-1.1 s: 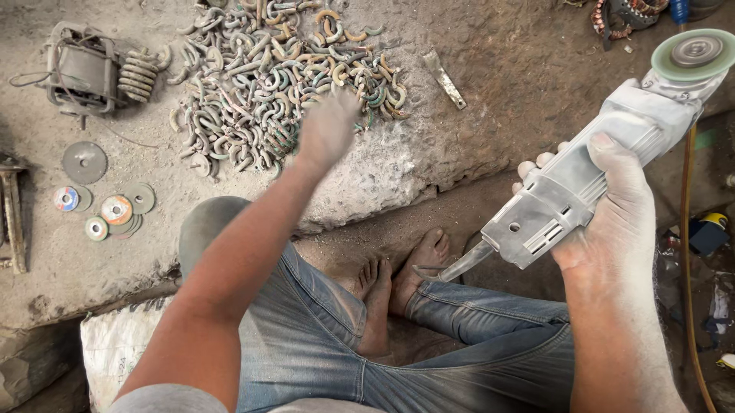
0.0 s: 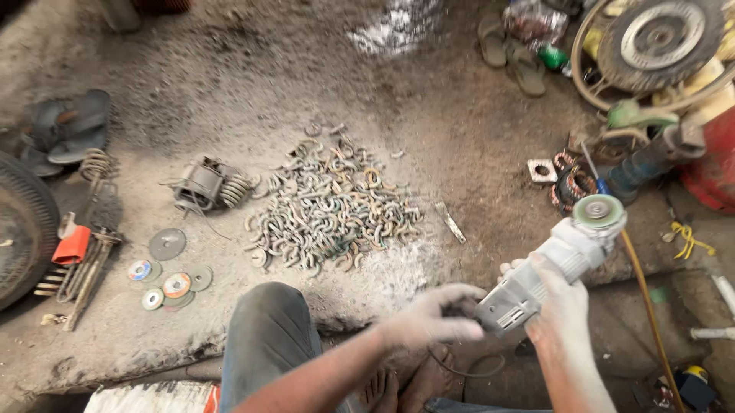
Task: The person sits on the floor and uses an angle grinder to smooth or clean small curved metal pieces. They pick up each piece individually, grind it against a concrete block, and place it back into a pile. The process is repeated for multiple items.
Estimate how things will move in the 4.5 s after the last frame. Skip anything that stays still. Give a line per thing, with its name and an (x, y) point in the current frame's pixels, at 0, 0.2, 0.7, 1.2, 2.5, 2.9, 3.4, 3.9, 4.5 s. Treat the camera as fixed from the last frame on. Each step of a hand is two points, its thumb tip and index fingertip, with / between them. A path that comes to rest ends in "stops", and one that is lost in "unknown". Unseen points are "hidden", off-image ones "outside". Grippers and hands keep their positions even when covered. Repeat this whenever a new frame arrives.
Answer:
grey angle grinder with green disc: (551, 264) (532, 275) (531, 275) (520, 256) (507, 224) stops
left hand: (476, 330)/(479, 294) (491, 349)/(482, 298) (506, 348)/(480, 305) (498, 322)/(477, 302) (500, 270)/(473, 255) (461, 240)/(466, 246) (408, 202)/(402, 214) (492, 299)/(493, 279) (452, 324)/(449, 292)
right hand: (537, 259)/(533, 256) (520, 262)/(519, 257) (511, 266)/(510, 261) (503, 259)/(503, 256) (616, 258)/(623, 253) (682, 252)/(672, 251) (472, 246)/(490, 244) (573, 265)/(580, 253) (574, 297)/(568, 288)

